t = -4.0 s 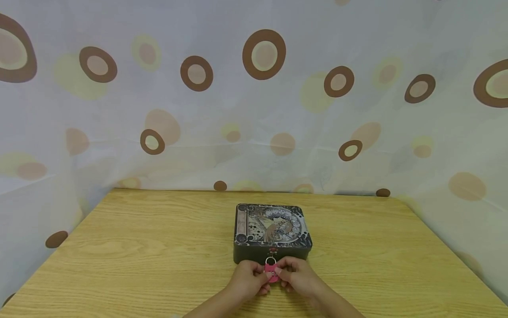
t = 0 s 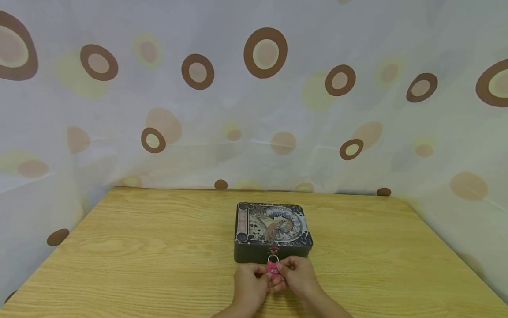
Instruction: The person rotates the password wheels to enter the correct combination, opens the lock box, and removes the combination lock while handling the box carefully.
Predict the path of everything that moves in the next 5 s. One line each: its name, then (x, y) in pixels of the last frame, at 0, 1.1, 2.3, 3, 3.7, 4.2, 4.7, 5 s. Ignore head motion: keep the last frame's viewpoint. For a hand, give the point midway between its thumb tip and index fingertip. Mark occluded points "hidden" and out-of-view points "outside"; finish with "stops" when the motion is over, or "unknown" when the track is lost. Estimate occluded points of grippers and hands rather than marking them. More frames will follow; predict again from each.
pink combination padlock: (273, 270) (270, 270) (271, 270) (271, 269) (276, 271) (280, 273) (284, 275) (286, 277)
left hand: (277, 269) (274, 267) (272, 266) (273, 264) (277, 267) (282, 269) (286, 272) (288, 274)
right hand: (281, 263) (279, 260) (282, 257) (285, 258) (289, 258) (292, 259) (294, 261) (295, 262)

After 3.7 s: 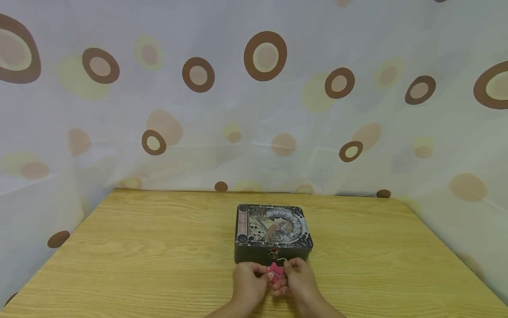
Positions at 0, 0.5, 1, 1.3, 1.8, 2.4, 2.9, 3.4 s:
pink combination padlock: (276, 273) (281, 275) (284, 276) (287, 278) (292, 278) (308, 280) (319, 278) (328, 272)
left hand: (278, 268) (282, 271) (286, 274) (288, 276) (294, 275) (308, 277) (320, 275) (327, 269)
right hand: (289, 260) (292, 261) (294, 263) (295, 264) (299, 264) (314, 266) (327, 264) (337, 259)

